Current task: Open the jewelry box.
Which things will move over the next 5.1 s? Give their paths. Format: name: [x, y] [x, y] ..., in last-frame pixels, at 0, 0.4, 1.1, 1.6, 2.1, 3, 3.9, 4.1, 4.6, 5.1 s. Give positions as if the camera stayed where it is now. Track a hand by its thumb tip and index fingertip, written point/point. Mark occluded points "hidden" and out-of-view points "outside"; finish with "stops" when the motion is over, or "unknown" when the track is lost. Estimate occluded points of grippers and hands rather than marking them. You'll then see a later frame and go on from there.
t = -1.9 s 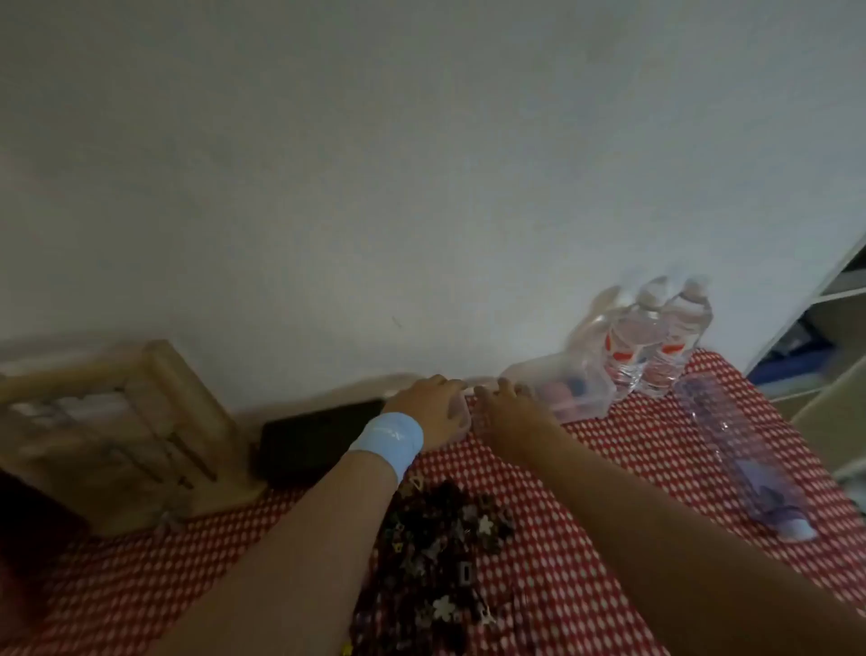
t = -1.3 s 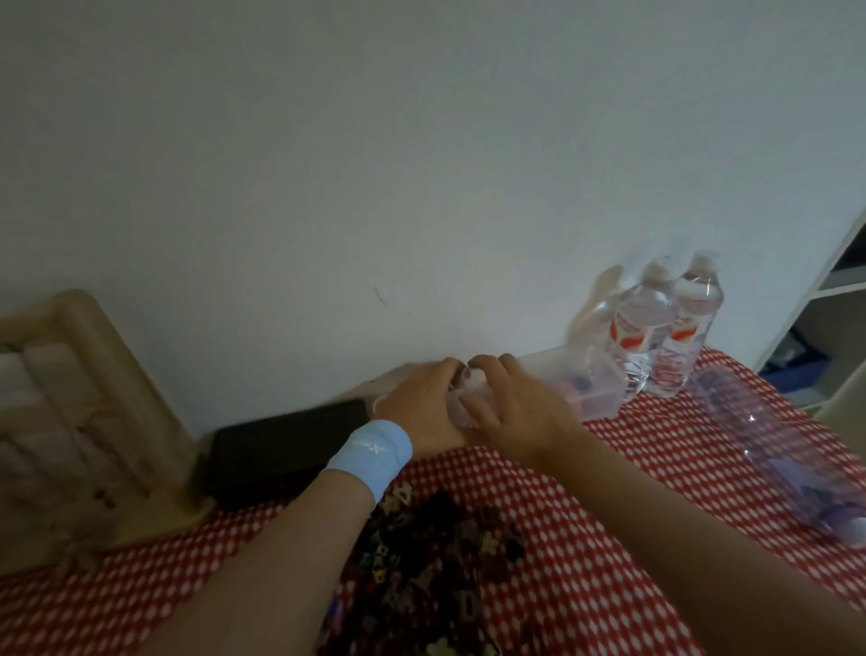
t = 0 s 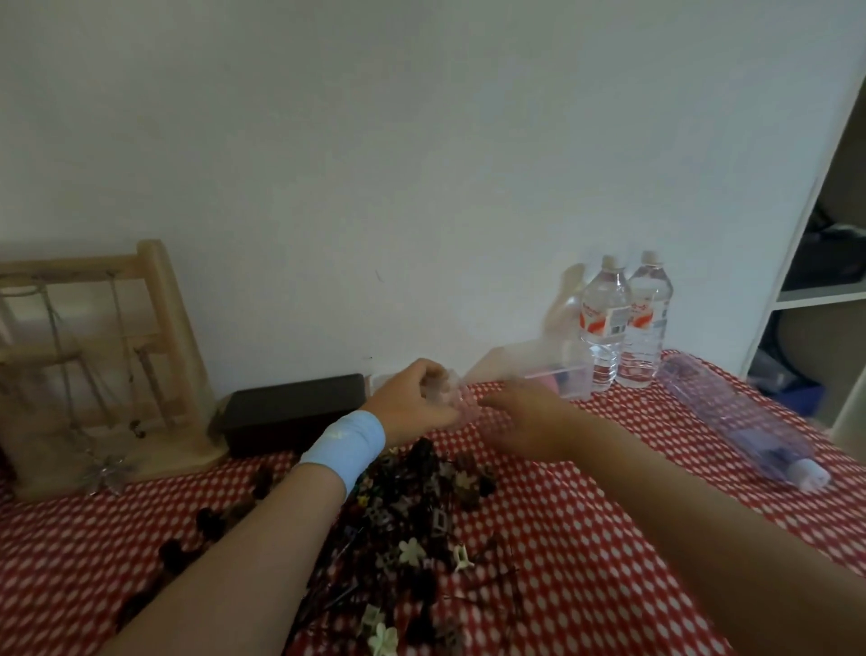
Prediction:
dark translucent hinged jewelry box: [295, 414] [295, 414] [295, 414] [267, 418] [303, 414] [300, 412] [296, 405] [297, 404] stops
small round clear container: [442, 391] [419, 401] [168, 469] hidden hidden hidden hidden hidden hidden hidden
round clear lid: [483, 418] [492, 423] [508, 431] stops
left hand: [469, 411]/[450, 377] [430, 424]/[422, 368] [188, 495]/[194, 458] [211, 428]/[218, 411] [254, 436]/[272, 406] [251, 422]/[263, 403] [254, 401]/[276, 365] [256, 407]/[278, 351] [258, 426]/[291, 383] [267, 432]/[279, 415]
right hand: [481, 424]/[474, 394] [450, 398]/[431, 368] [183, 473]/[187, 447] [285, 425]/[262, 410] [333, 419]/[314, 405] [333, 414]/[312, 401] [322, 383]/[317, 371] [322, 379]/[319, 367] [325, 369]/[326, 350] [330, 408]/[322, 370]

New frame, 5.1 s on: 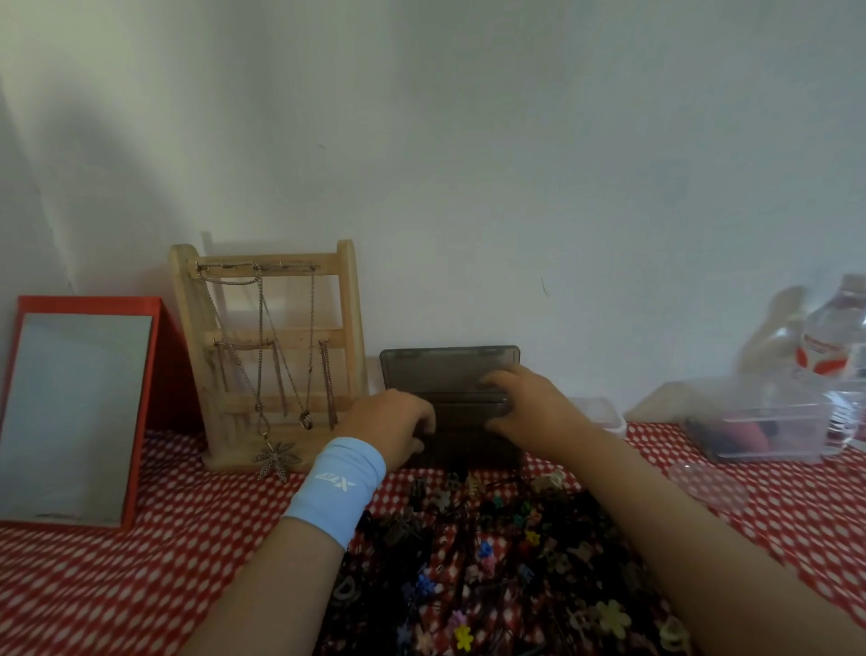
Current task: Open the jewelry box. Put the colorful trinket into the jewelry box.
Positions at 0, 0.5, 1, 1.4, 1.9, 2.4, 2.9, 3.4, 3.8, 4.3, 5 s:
left hand: [423, 440]/[434, 425] [446, 434]/[432, 452] [444, 430]/[442, 390] [427, 513]/[417, 500] [399, 468]/[412, 471] [418, 431]/[432, 396] [415, 520]/[414, 502] [397, 487]/[376, 486] [402, 445]/[407, 446] [414, 425]/[419, 382] [386, 528]/[398, 519]
right hand: [486, 425]/[478, 383] [492, 447]/[469, 385] [494, 422]/[468, 402] [478, 507]/[461, 492] [448, 441]/[469, 458] [458, 418]/[449, 399] [435, 518]/[419, 497] [444, 520]/[439, 511] [427, 447]/[438, 462] [441, 452]/[425, 452] [444, 495]/[420, 500]

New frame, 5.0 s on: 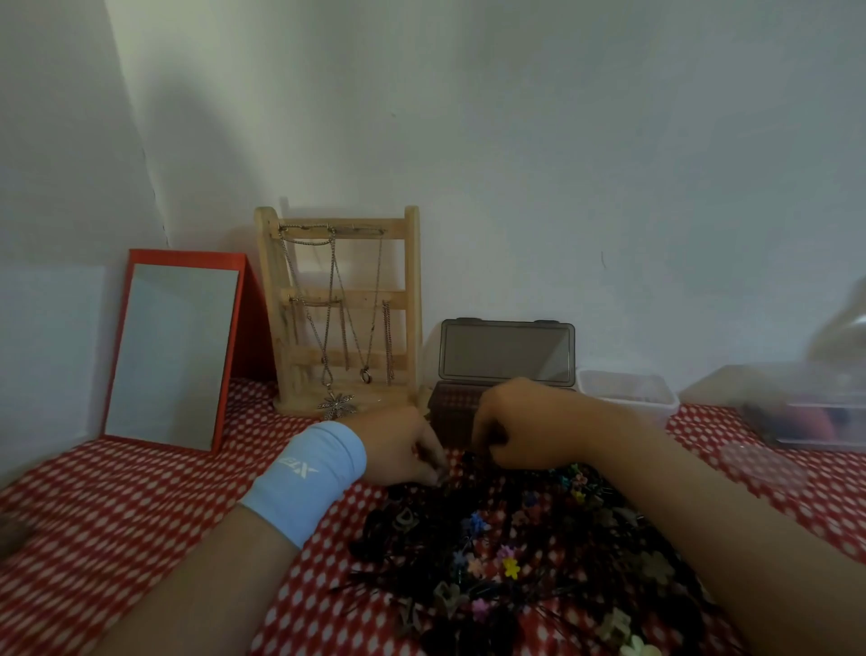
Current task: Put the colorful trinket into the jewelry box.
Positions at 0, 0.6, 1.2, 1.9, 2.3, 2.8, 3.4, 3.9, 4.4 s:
black claw clip: hidden hidden hidden hidden [366, 547] [366, 547] [361, 497] [408, 430] [473, 380]
grey openwork claw clip: [405, 519] [405, 519] [405, 519] [405, 519] [405, 519] [405, 519] [442, 480] [471, 449] [501, 414]
left hand: [439, 472]/[450, 466] [442, 418]/[451, 434] [465, 385]/[476, 369] [418, 463]/[426, 458] [383, 476]/[400, 456] [392, 522]/[388, 510] [363, 507]/[385, 471] [407, 426]/[431, 419] [473, 377]/[485, 366]
right hand: [494, 447]/[471, 451] [498, 419]/[466, 420] [506, 385]/[484, 384] [468, 430]/[449, 433] [413, 470]/[402, 442] [426, 461]/[406, 446] [402, 505]/[398, 495] [483, 437]/[458, 437] [513, 404]/[488, 411]

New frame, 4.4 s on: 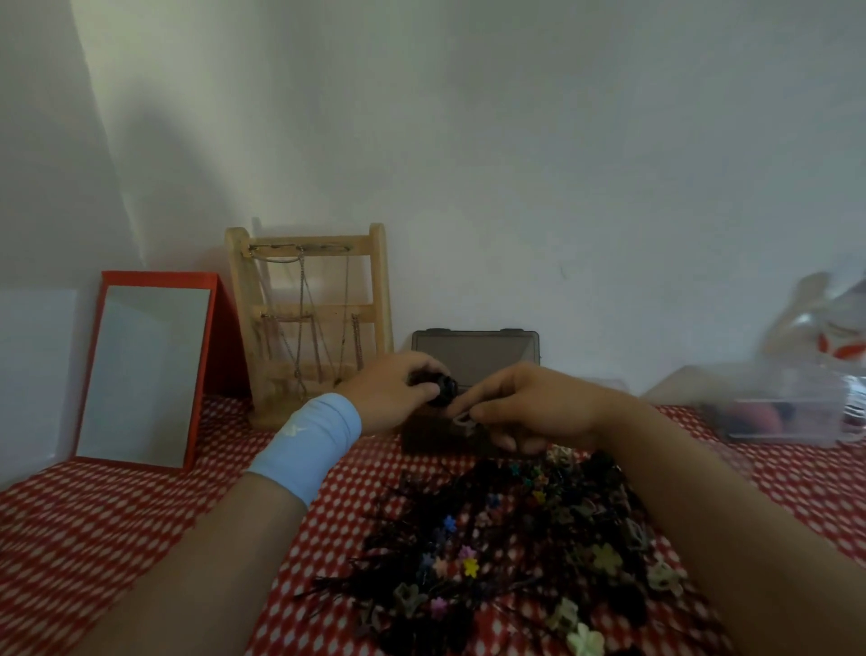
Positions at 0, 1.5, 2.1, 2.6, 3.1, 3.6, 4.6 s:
left hand: [437, 385]/[449, 374] [443, 519]/[442, 504] [402, 643]/[419, 605] [376, 561]/[378, 538] [421, 414]/[440, 402] [457, 403]/[466, 367] [452, 560]/[463, 542]
right hand: [473, 409]/[449, 417] [453, 534]/[444, 517] [470, 552]/[428, 566] [414, 615]/[410, 602] [476, 404]/[461, 415] [497, 383]/[476, 369] [547, 553]/[532, 544]

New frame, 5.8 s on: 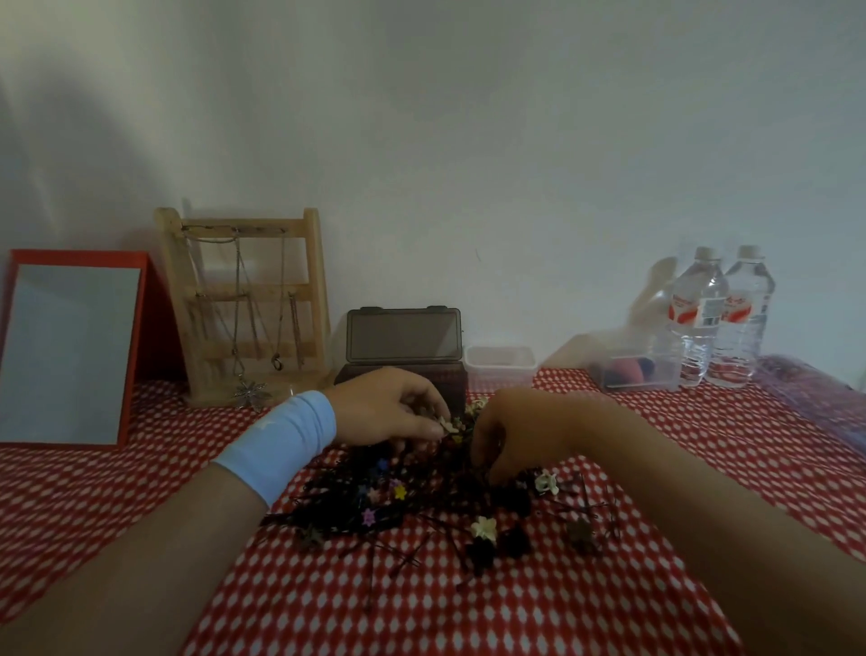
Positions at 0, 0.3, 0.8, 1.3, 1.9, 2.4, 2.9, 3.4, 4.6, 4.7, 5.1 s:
small round clear container: [284, 399] [284, 399] [284, 399] [284, 399] [311, 415] [341, 407] [354, 408] stops
cream flower clip: [448, 426] [426, 386] [397, 349] hidden hidden hidden hidden hidden hidden hidden hidden
small blue flower clip: [382, 465] [382, 465] [382, 465] [382, 465] [382, 465] [382, 465] [385, 471] [354, 391] hidden hidden hidden
left hand: [445, 426]/[450, 418] [423, 387]/[434, 378] [397, 350]/[402, 337] [311, 377]/[316, 364] [328, 418]/[313, 391] [366, 403]/[368, 385] [391, 456]/[402, 454] [356, 393]/[365, 382] [384, 424]/[397, 416] [387, 429]/[403, 422] [391, 458]/[406, 458]
right hand: [483, 474]/[467, 460] [476, 461]/[461, 456] [439, 350]/[436, 344] [331, 377]/[318, 373] [335, 408]/[321, 404] [393, 426]/[386, 423] [407, 442]/[404, 437] [380, 391]/[371, 382] [418, 423]/[396, 419] [428, 428]/[401, 415] [422, 420]/[407, 424]

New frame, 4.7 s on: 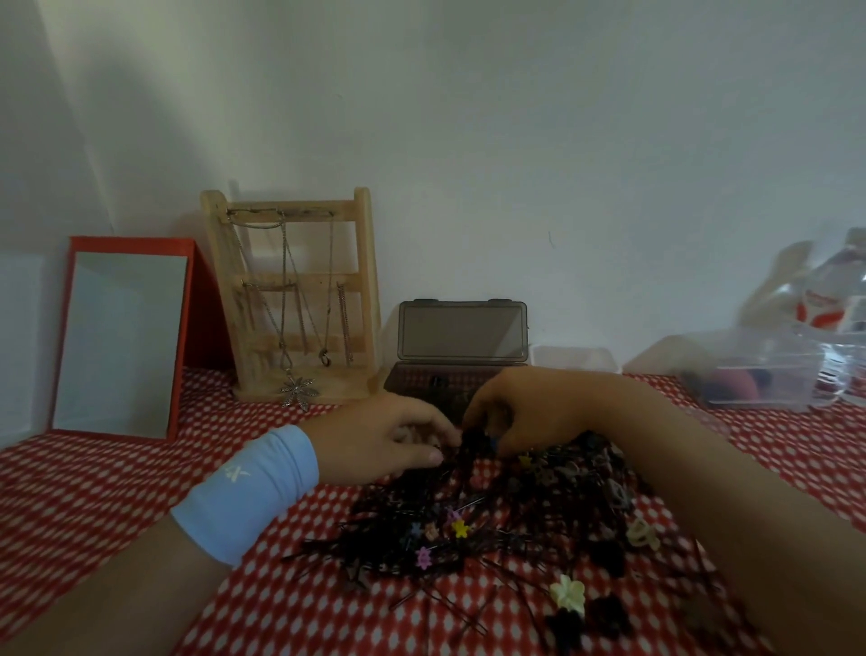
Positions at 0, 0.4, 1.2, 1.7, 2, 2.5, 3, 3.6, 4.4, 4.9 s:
small yellow flower clip: [460, 529] [460, 529] [460, 529] [460, 529] [460, 529] [445, 527] [447, 433] [441, 442] [433, 456] hidden
small pink flower clip: [455, 517] [455, 517] [455, 517] [455, 517] [455, 517] [455, 517] [455, 517] [444, 504] [438, 412] hidden
left hand: [445, 449]/[464, 441] [450, 486]/[468, 486] [437, 455]/[446, 458] [404, 414]/[410, 398] [401, 414]/[394, 382] [433, 437]/[441, 394] [414, 544]/[430, 528] [405, 519]/[425, 503] [380, 552]/[383, 527] [361, 556]/[380, 550]
right hand: [492, 447]/[460, 428] [485, 438]/[467, 442] [455, 447]/[459, 445] [415, 400]/[417, 395] [427, 409]/[423, 406] [442, 518]/[431, 510] [448, 429]/[439, 412] [451, 498]/[420, 494] [435, 415]/[424, 399] [407, 525]/[384, 519]

